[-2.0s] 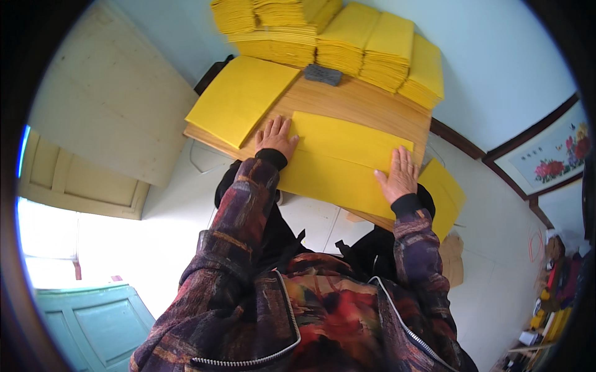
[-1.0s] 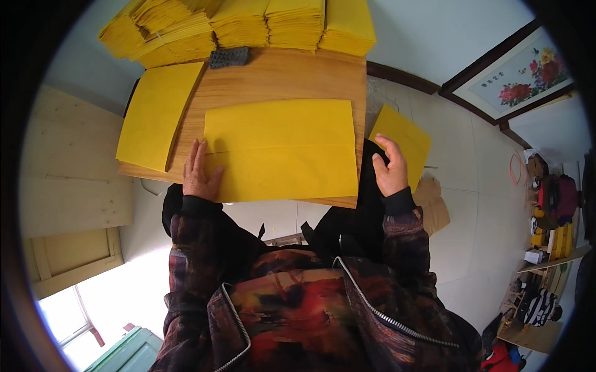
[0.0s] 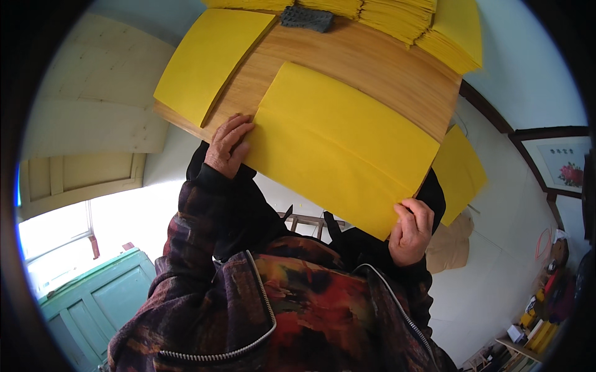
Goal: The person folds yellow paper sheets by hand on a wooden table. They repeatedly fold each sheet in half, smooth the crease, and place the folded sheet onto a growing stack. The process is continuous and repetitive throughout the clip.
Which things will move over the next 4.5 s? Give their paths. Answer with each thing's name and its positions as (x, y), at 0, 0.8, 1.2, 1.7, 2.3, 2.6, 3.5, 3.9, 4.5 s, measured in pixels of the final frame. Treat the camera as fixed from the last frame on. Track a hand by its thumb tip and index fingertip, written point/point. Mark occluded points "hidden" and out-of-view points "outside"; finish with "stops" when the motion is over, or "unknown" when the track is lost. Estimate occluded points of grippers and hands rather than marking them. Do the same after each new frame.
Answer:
yellow paper sheet: (341, 149) (337, 146) (337, 148) (334, 153) (334, 154) (334, 156) (331, 163) (330, 165) (336, 147)
left hand: (245, 148)/(250, 126) (260, 168)/(254, 135) (254, 172)/(255, 140) (247, 158)/(251, 147) (251, 163)/(252, 151) (249, 158)/(254, 146) (251, 164)/(255, 150) (248, 161)/(251, 153) (246, 144)/(246, 137)
right hand: (404, 218)/(398, 206) (406, 212)/(405, 198) (404, 212)/(410, 198) (375, 235)/(392, 203) (395, 231)/(403, 197) (412, 222)/(402, 195) (401, 228)/(396, 205) (403, 229)/(398, 208) (404, 209)/(406, 201)

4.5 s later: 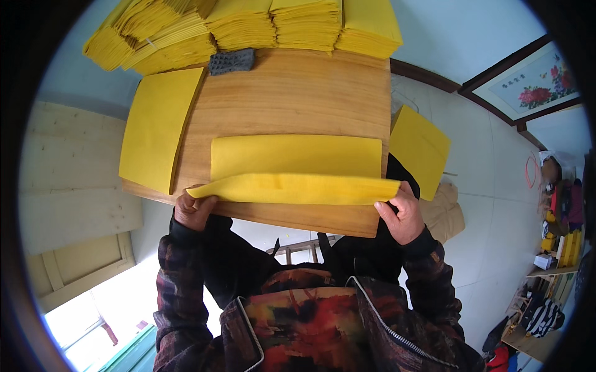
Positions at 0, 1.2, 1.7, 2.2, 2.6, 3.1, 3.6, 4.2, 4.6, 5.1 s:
left hand: (215, 198)/(213, 190) (212, 189)/(206, 177) (221, 183)/(221, 175) (215, 182)/(216, 174) (215, 182)/(216, 171) (215, 187)/(219, 176) (225, 187)/(226, 178) (217, 185)/(219, 176) stops
right hand: (377, 204)/(376, 196) (380, 188)/(383, 181) (384, 185)/(385, 181) (376, 185)/(379, 184) (374, 187)/(379, 187) (376, 188)/(379, 186) (382, 188)/(384, 185) (376, 189)/(380, 186) stops

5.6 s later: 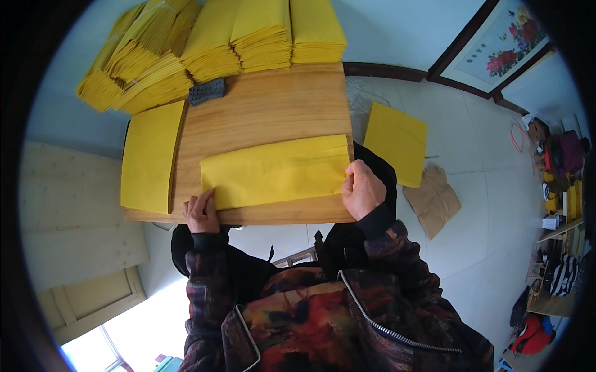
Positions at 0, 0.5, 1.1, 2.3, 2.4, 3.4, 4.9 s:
left hand: (210, 198)/(212, 192) (215, 195)/(216, 189) (214, 195)/(215, 188) (262, 178)/(251, 153) (261, 179)/(250, 153) (266, 178)/(252, 152) (237, 179)/(220, 158)
right hand: (349, 178)/(353, 171) (349, 174)/(336, 158) (340, 172)/(327, 159) (221, 200)/(224, 168) (222, 197)/(227, 165) (305, 183)/(326, 145) (269, 183)/(281, 146)

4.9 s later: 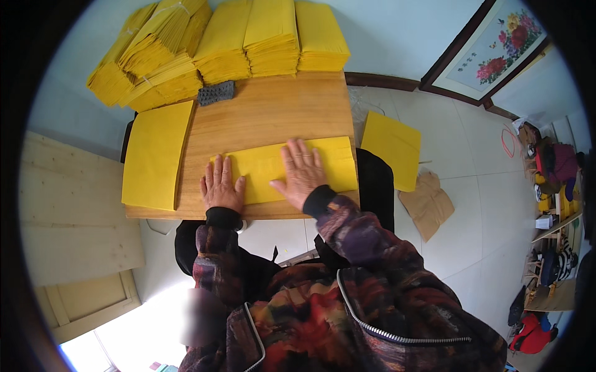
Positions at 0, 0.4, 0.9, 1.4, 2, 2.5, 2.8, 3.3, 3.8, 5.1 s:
yellow paper sheet: (282, 172) (283, 169) (281, 172) (283, 170) (284, 170) (282, 170) (280, 169) (280, 171) (282, 169) (294, 196)
left hand: (242, 179)/(226, 158) (249, 175)/(231, 155) (252, 179)/(233, 158) (243, 183)/(226, 162) (246, 180)/(227, 160) (247, 181)/(228, 161) (265, 177)/(247, 154) (242, 174)/(222, 156) (233, 176)/(214, 159) (269, 249)/(269, 228)
right hand: (274, 182)/(286, 147) (312, 175)/(327, 142) (316, 176)/(329, 142) (240, 189)/(243, 161) (326, 171)/(339, 142) (297, 173)/(301, 142) (299, 172)/(302, 143) (303, 171)/(305, 141) (262, 191)/(263, 160) (306, 230)/(299, 217)

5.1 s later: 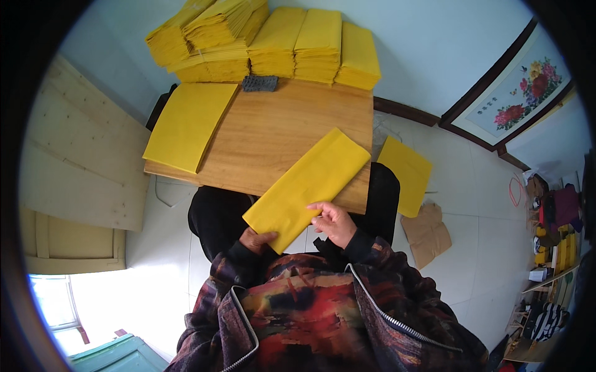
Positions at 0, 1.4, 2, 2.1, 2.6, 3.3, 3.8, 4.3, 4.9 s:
yellow paper sheet: (308, 189) (297, 159) (300, 158) (300, 158) (298, 158) (297, 159) (305, 158) (299, 162) (302, 157)
left hand: (274, 232)/(277, 214) (292, 209)/(279, 172) (285, 211)/(289, 180) (285, 211)/(289, 180) (287, 212)/(290, 181) (276, 174)/(264, 152) (273, 176)/(260, 154) stops
right hand: (312, 222)/(309, 209) (298, 209)/(298, 173) (320, 198)/(336, 165) (294, 210)/(301, 172) (316, 180)/(330, 151) unknown

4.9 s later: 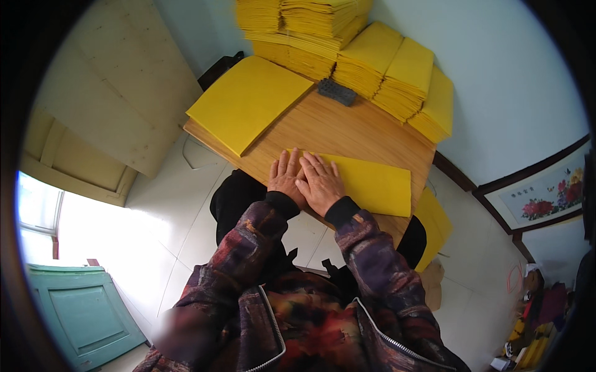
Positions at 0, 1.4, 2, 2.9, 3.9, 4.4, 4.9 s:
yellow paper sheet: (350, 182) (346, 182) (344, 183) (351, 184) (350, 182) (347, 191) (350, 202)
left hand: (311, 185)/(307, 159) (286, 219)/(281, 193) (295, 192)/(294, 201) (300, 199)/(303, 173) (317, 184)/(314, 158) (294, 182)/(290, 166) (300, 206)/(291, 201)
right hand: (299, 181)/(307, 157) (296, 177)/(302, 147) (305, 171)/(307, 147) (349, 192)/(364, 172) (396, 205)/(412, 195) (320, 253)/(322, 237) (336, 241)/(334, 229)

